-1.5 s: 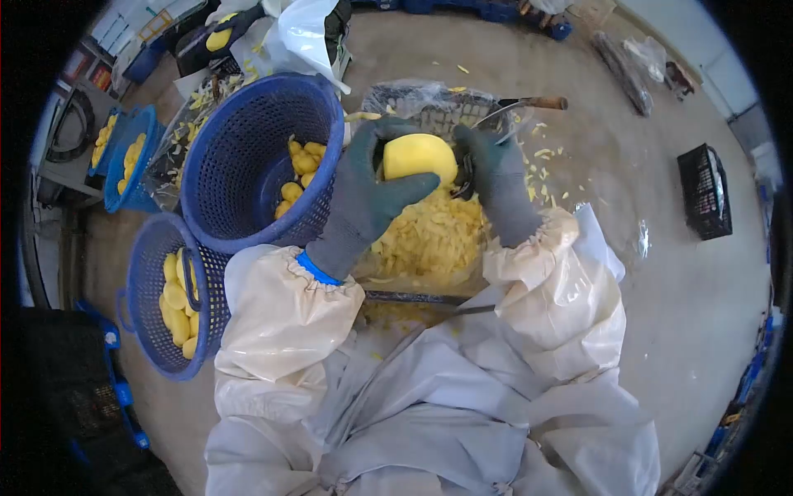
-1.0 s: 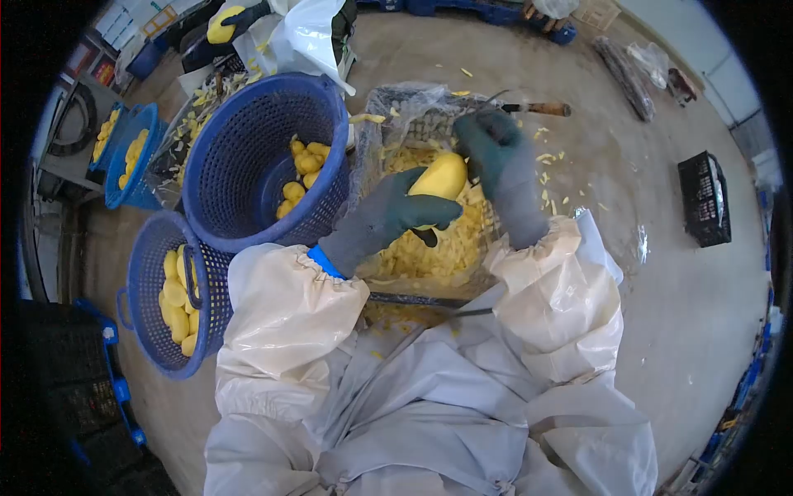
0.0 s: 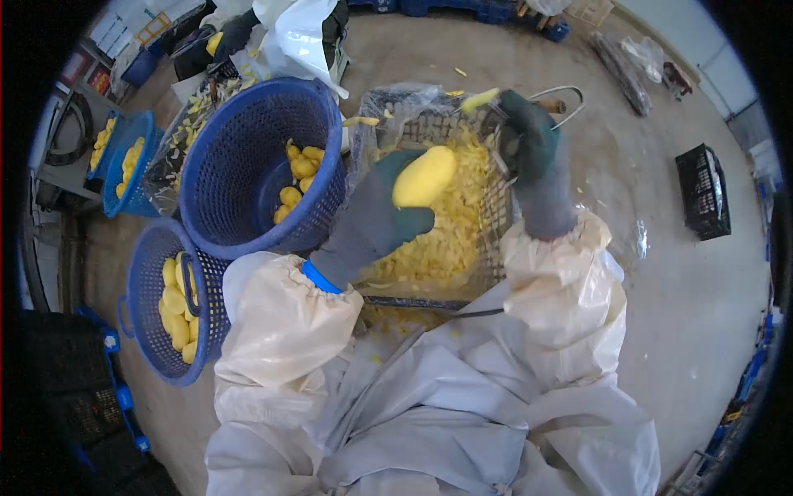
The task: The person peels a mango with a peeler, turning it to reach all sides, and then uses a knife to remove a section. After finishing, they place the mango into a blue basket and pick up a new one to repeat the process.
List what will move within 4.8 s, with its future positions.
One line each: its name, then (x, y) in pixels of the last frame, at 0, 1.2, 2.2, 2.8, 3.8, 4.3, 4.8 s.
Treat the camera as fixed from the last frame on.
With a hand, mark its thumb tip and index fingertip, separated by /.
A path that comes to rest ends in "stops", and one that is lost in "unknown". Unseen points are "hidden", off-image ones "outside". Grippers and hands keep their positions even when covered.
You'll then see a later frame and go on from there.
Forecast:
large yellow peeled potato: (424, 177) (423, 194) (412, 190) (430, 210) (424, 183) (412, 188) (425, 201)
metal peeler with loop handle: (525, 129) (489, 145) (528, 136) (472, 155) (501, 140) (520, 133) (515, 141)
left hand: (431, 213)/(423, 158) (410, 158)/(444, 166) (408, 152)/(454, 183) (448, 219)/(460, 192) (456, 214)/(436, 173) (384, 140)/(447, 175) (418, 164)/(455, 190)
right hand: (498, 120)/(501, 110) (494, 113)/(491, 125) (503, 110)/(499, 121) (464, 137)/(461, 138) (489, 135)/(489, 126) (508, 111)/(499, 121) (501, 114)/(498, 120)

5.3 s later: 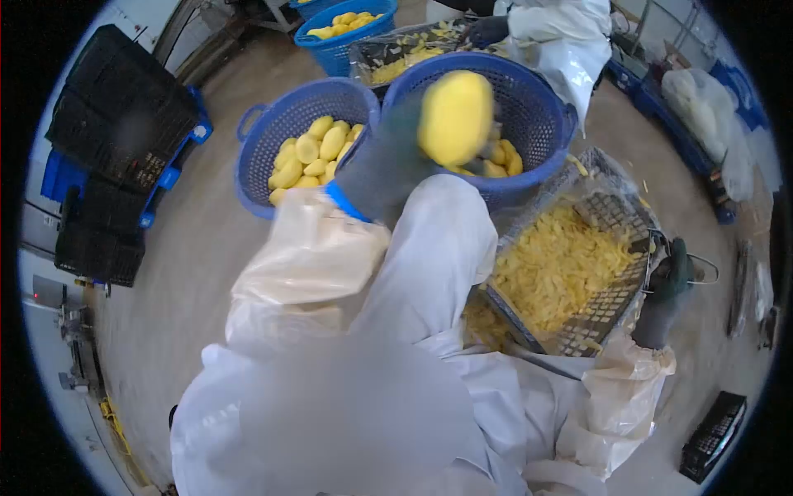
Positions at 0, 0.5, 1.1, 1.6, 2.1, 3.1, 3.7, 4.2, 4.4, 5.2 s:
large yellow peeled potato: (455, 118) (336, 138) hidden hidden hidden hidden hidden hidden hidden hidden
metal peeler with loop handle: (673, 267) (662, 264) (670, 282) (659, 271) (649, 264) (660, 270) (658, 246) (676, 246) (687, 256) (667, 244)
oval yellow potato: hidden hidden hidden hidden hidden (565, 113) (615, 237) (616, 242) (612, 243) (625, 245)
left hand: (450, 113)/(466, 104) (304, 119)/(313, 105) (527, 102)/(522, 112) (505, 144)/(497, 147) (501, 165)/(493, 162) (577, 100)/(580, 117) (625, 198)/(633, 229) (618, 207)/(613, 228) (616, 219)/(609, 221) (610, 270)/(631, 227)
right hand: (672, 253)/(673, 244) (661, 253)/(661, 239) (667, 280)/(670, 262) (648, 274)/(659, 258) (634, 269)/(643, 253) (663, 257)/(659, 261) (658, 221)/(653, 228) (663, 233)/(666, 230) (681, 248)/(685, 235) (670, 238)/(670, 235)

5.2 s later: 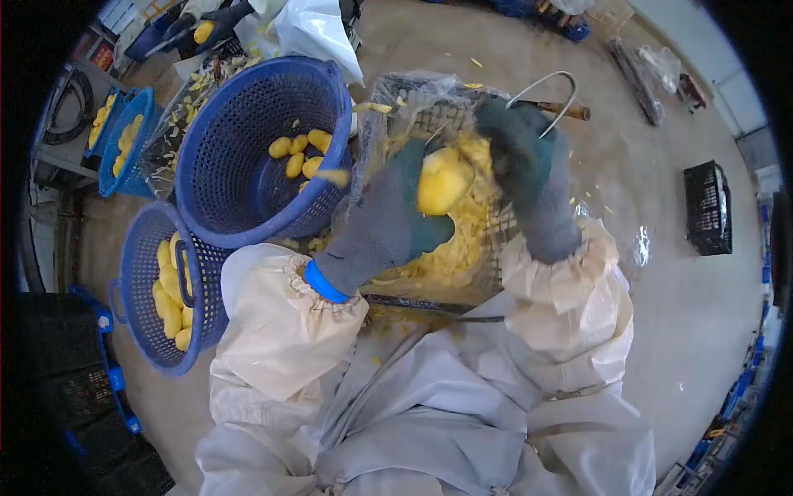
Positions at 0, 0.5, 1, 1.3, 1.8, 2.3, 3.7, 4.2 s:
metal peeler with loop handle: (502, 134) (538, 131) (534, 125) (537, 127) (520, 149) (479, 168) (539, 130) (523, 145)
oval yellow potato: (444, 181) (450, 181) (435, 169) (435, 169) (431, 179) (423, 183) (426, 182) (429, 184)
left hand: (445, 223)/(438, 153) (452, 227)/(446, 150) (450, 215)/(444, 157) (455, 196)/(455, 170) (404, 134)/(455, 160) (406, 135)/(451, 161) (394, 126)/(450, 162) (404, 136)/(451, 167)
right hand: (501, 125)/(499, 121) (527, 129)/(519, 103) (526, 126)/(515, 104) (526, 121)/(517, 107) (493, 128)/(490, 129) (468, 136)/(462, 142) (510, 119)/(508, 115) (488, 131)/(492, 135)

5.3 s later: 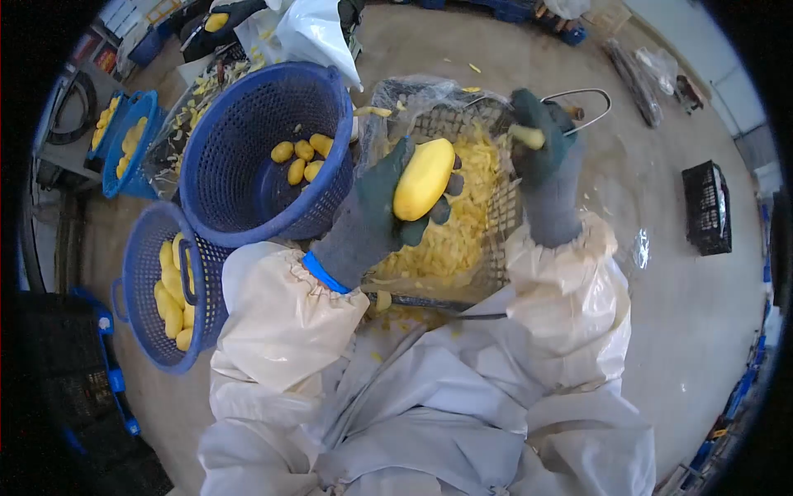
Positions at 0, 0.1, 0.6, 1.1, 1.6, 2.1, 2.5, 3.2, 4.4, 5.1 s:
metal peeler with loop handle: (539, 126) (497, 154) (484, 150) (543, 123) (510, 147) (477, 169) (513, 141) (512, 141) (484, 156) (521, 143)
oval yellow potato: (424, 179) (427, 178) (420, 184) (426, 185) (423, 172) (421, 183) (436, 167) (431, 175) (443, 173) (447, 169)
left hand: (416, 150)/(453, 161) (411, 146)/(445, 155) (409, 140)/(454, 174) (406, 140)/(446, 170) (395, 132)/(441, 150) (397, 136)/(444, 163) (453, 184)/(450, 166) (446, 200)/(442, 138) (454, 200)/(446, 180) (449, 192)/(450, 181)
right hand: (507, 107)/(506, 110) (474, 128)/(476, 130) (465, 134)/(466, 141) (512, 108)/(508, 104) (484, 122)/(481, 132) (457, 138)/(459, 150) (495, 127)/(493, 130) (491, 118)/(486, 130) (484, 138)/(477, 124) (503, 118)/(501, 121)

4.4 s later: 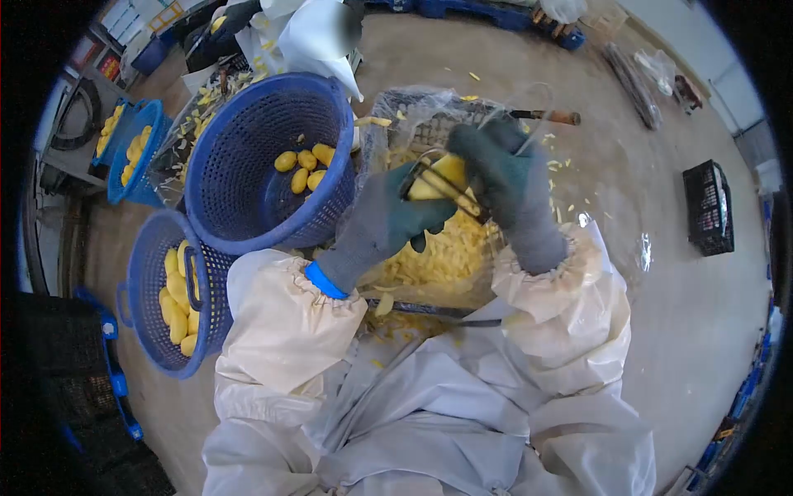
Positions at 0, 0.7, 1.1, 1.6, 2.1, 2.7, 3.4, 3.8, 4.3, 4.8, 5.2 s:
metal peeler with loop handle: (478, 164) (513, 150) (503, 155) (553, 134) (543, 135) (546, 133) (532, 137) (521, 139) (521, 141) (487, 158) (534, 136)
left hand: (449, 207)/(443, 188) (444, 199)/(446, 188) (439, 183)/(454, 185) (422, 173)/(454, 175) (430, 172)/(456, 182) (451, 208)/(443, 163) (434, 176)/(440, 165) (416, 157)/(447, 169) (402, 150)/(451, 168) (430, 190)/(449, 163) (417, 182)/(452, 177)
right hand: (477, 146)/(470, 133) (494, 126)/(493, 129) (499, 121)/(500, 131) (535, 106)/(524, 121) (525, 112)/(516, 116) (515, 113)/(512, 117) (517, 116)/(513, 134) (507, 118)/(503, 132) (504, 118)/(500, 131) (468, 130)/(462, 132) (504, 113)/(504, 127)

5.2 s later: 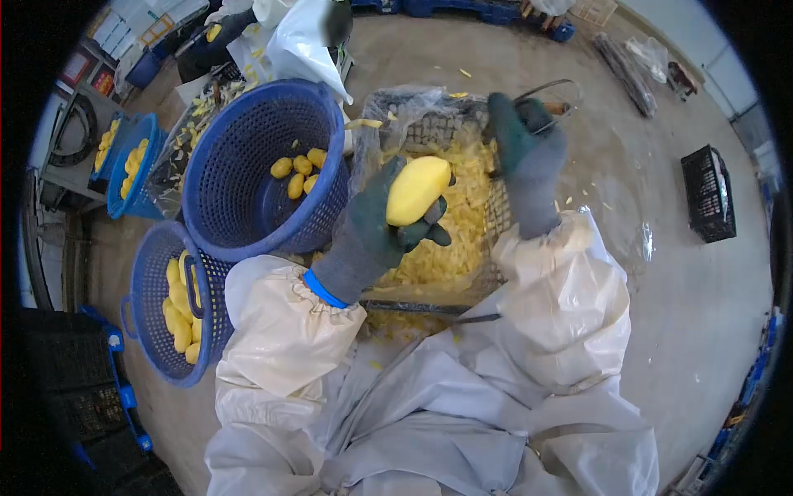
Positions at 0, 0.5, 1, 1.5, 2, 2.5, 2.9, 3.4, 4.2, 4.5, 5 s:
metal peeler with loop handle: (518, 126) (526, 122) (501, 139) (521, 127) (505, 128) (487, 138) (497, 151) (479, 149) (469, 153) (469, 155) (473, 163)
oval yellow potato: (418, 190) (414, 189) (408, 187) (435, 195) (176, 247) hidden hidden hidden hidden hidden hidden
long yellow potato: hidden hidden hidden hidden (315, 187) (315, 187) (315, 187) (315, 187) (325, 183) (325, 182) (257, 132)
left hand: (402, 180)/(437, 173) (393, 154)/(445, 175) (387, 154)/(437, 181) (411, 176)/(431, 181) (156, 260)/(166, 237) (182, 246)/(174, 219) (279, 129)/(282, 135) (317, 175)/(316, 172) (324, 194)/(322, 185) (323, 191)/(319, 180) (263, 122)/(266, 125)
right hand: (486, 105)/(488, 120) (498, 99)/(496, 116) (476, 109)/(476, 124) (505, 110)/(502, 108) (494, 127)/(483, 105) (472, 131)/(466, 119) (480, 140)/(475, 134) (464, 140)/(465, 138) (461, 141)/(463, 144) (463, 141)/(466, 144) (455, 149)/(461, 155)

